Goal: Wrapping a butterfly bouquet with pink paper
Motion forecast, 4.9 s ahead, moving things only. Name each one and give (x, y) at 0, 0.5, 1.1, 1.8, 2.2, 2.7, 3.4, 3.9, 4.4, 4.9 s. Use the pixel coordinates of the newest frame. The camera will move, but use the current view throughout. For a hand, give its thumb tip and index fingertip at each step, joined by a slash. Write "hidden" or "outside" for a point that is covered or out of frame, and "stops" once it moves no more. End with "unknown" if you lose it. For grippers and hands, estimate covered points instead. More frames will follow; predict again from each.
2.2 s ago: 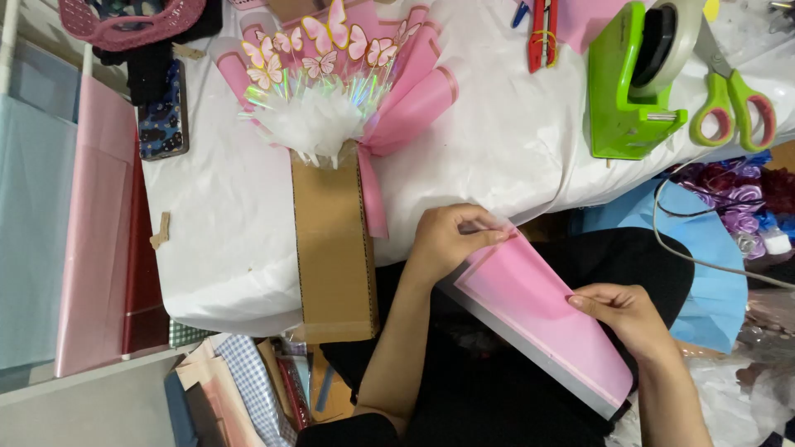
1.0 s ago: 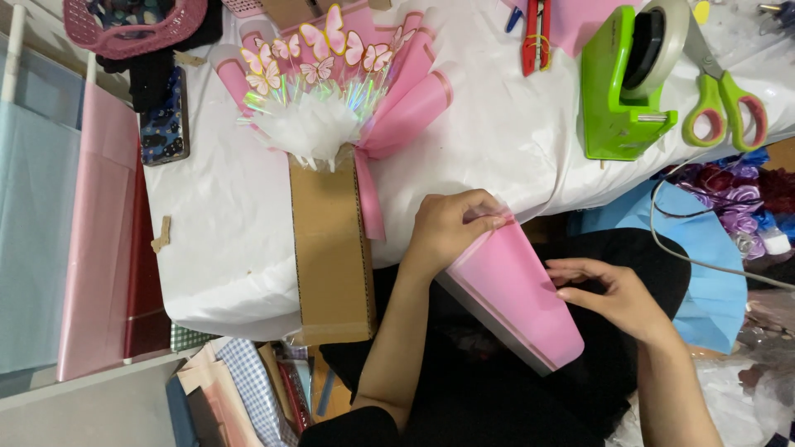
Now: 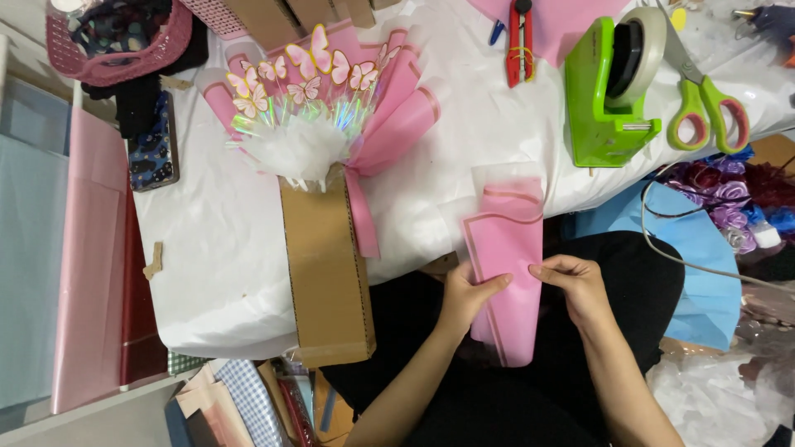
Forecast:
folded pink wrapping paper sheet: (507, 267) (504, 258) (496, 255) (504, 253) (491, 249) (483, 245) (491, 234) (494, 225) (483, 231) (499, 230)
left hand: (517, 282)/(503, 263) (508, 278)/(496, 264) (496, 272)/(483, 255) (499, 278)/(490, 249) (511, 280)/(484, 242) (502, 269)/(489, 251) (511, 265)/(486, 231) (516, 258)/(491, 230) (511, 264)/(488, 227) (513, 264)/(492, 236)
right hand: (531, 269)/(535, 268) (527, 269)/(526, 260) (519, 269)/(517, 268) (523, 261)/(522, 257) (519, 264)/(517, 258) (516, 262)/(514, 258) (515, 257)/(514, 251) (518, 252)/(519, 248) (512, 255)/(513, 249) (515, 256)/(515, 256)

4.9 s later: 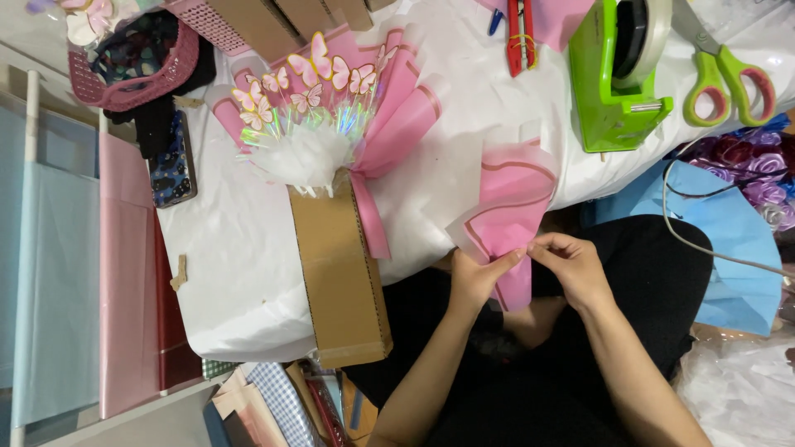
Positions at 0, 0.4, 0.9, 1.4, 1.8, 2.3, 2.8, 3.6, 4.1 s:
folded pink wrapping paper sheet: (509, 221) (510, 223) (507, 229) (527, 234) (527, 234) (522, 232) (517, 227) (510, 236) (498, 234)
left hand: (524, 255)/(503, 228) (528, 255)/(509, 237) (530, 252)/(517, 236) (496, 233)/(489, 226) (520, 251)/(491, 223) (531, 252)/(522, 234) (542, 272)/(527, 245) (537, 268)/(506, 240) (529, 261)/(510, 236)
right hand: (528, 246)/(528, 246) (529, 252)/(524, 246) (532, 251)/(531, 247) (550, 256)/(551, 254) (551, 257)/(551, 255) (547, 256)/(548, 252) (549, 254)/(548, 253) (546, 251)/(547, 252) (537, 253)/(537, 252)

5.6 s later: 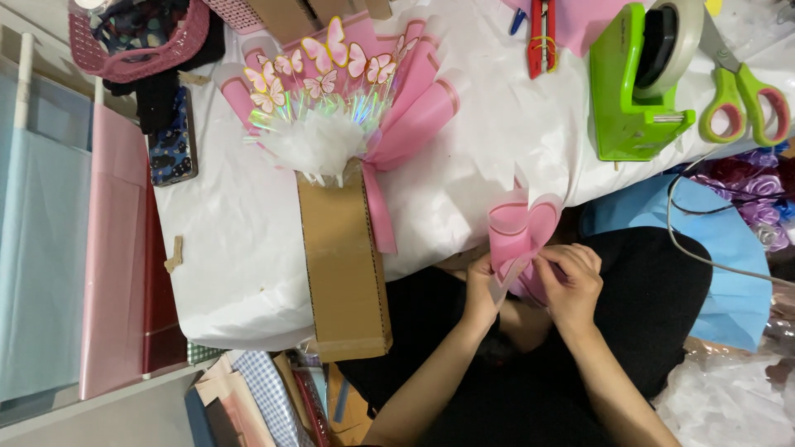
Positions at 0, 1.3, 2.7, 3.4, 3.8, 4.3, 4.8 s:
folded pink wrapping paper sheet: (519, 240) (548, 250) (510, 259) (506, 279) (513, 280) (520, 277) (523, 272)
left hand: (525, 261)/(520, 257) (524, 258)/(515, 259) (517, 271)/(505, 249) (495, 257)/(488, 249) (511, 274)/(504, 263) (511, 281)/(508, 257) (503, 267)/(507, 256)
right hand: (536, 254)/(537, 252) (560, 269)/(567, 262) (543, 279)/(556, 257) (533, 292)/(533, 257) (550, 242)/(558, 204) (572, 217)/(584, 215) (578, 205)/(590, 200)

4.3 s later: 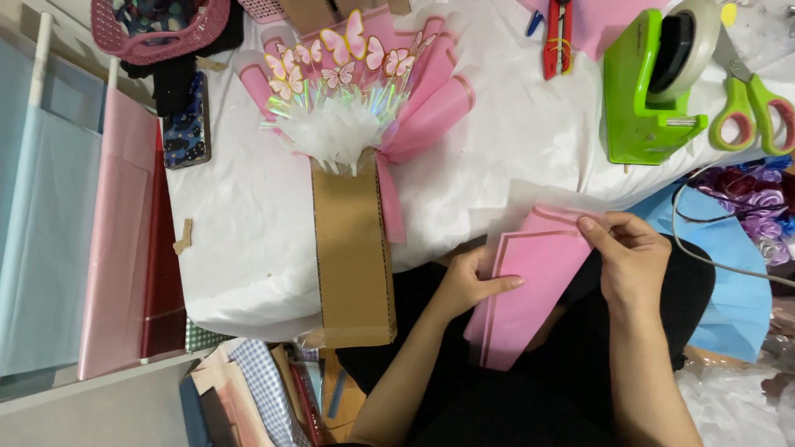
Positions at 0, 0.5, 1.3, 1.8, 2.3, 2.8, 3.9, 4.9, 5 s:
folded pink wrapping paper sheet: (528, 279) (531, 274) (541, 273) (535, 287) (540, 285) (532, 269) (517, 283) (518, 255) (524, 266)
left hand: (520, 283)/(516, 259) (512, 269)/(515, 259) (543, 220)/(545, 212) (525, 216)/(535, 215) (527, 242)/(530, 233) (513, 234)/(517, 223) (479, 246)/(476, 247) (477, 233)/(488, 224) (488, 245)/(492, 235)
right hand: (582, 222)/(595, 221) (588, 210)/(601, 206) (582, 226)/(597, 207) (581, 214)/(590, 204) (579, 208)/(585, 201) (582, 200)/(581, 179) (546, 292)/(561, 247) (545, 239)/(541, 221) (553, 245)/(546, 228)

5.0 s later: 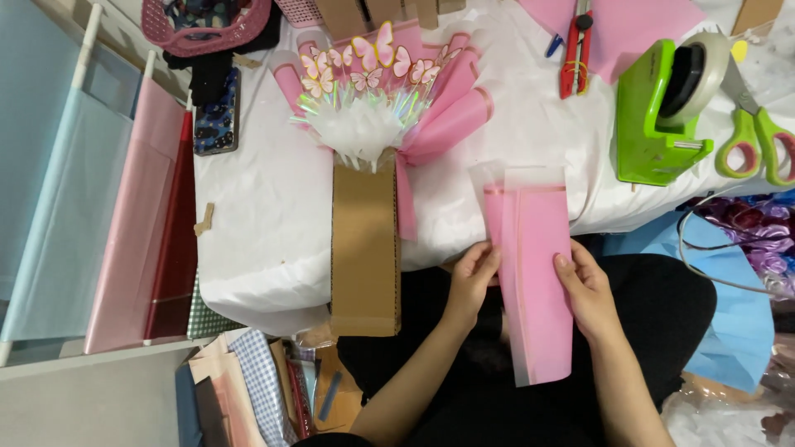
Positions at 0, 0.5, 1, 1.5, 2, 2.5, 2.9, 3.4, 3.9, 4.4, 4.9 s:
folded pink wrapping paper sheet: (530, 273) (526, 262) (528, 266) (519, 259) (513, 280) (511, 275) stops
left hand: (497, 250)/(502, 241) (503, 251)/(503, 250) (490, 250)/(497, 259) (496, 260)/(503, 248) (501, 265)/(506, 253) (493, 259)/(501, 250) (489, 256)/(500, 248) (485, 253)/(500, 249) (481, 250)/(499, 250) (477, 251)/(500, 254) (493, 259)/(498, 257)
right hand: (560, 255)/(555, 239) (586, 274)/(596, 243) (551, 291)/(567, 255) (518, 326)/(533, 271) (486, 298)/(506, 239) (480, 299)/(500, 235) (486, 271)/(504, 228) (483, 270)/(506, 221) (482, 275)/(510, 220) (482, 277)/(511, 220) (492, 269)/(508, 222)

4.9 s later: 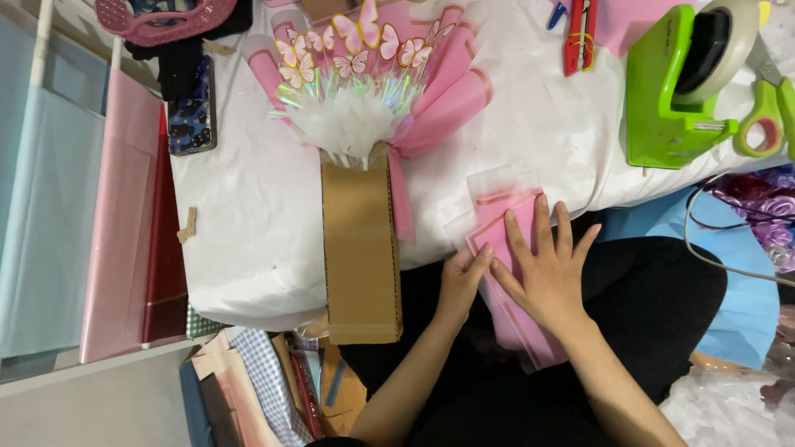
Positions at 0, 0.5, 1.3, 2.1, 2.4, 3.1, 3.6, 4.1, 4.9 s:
folded pink wrapping paper sheet: (513, 267) (521, 275) (518, 279) (534, 266) (561, 286) (544, 282) (531, 256) (536, 257) (530, 248)
left hand: (491, 251)/(495, 249) (485, 250)/(490, 251) (498, 241)/(499, 248) (484, 269)/(460, 231) (543, 244)/(511, 184) (541, 246)/(495, 164) (513, 190)/(504, 189) (526, 194)/(515, 175) (517, 191)/(506, 174)
right hand: (490, 264)/(505, 214) (556, 249)/(557, 230) (535, 231)/(539, 227) (544, 249)/(546, 237) (578, 267)/(573, 255) (560, 259)/(558, 246) (567, 295)/(556, 293) (568, 269)/(559, 242) (550, 263)/(556, 243)

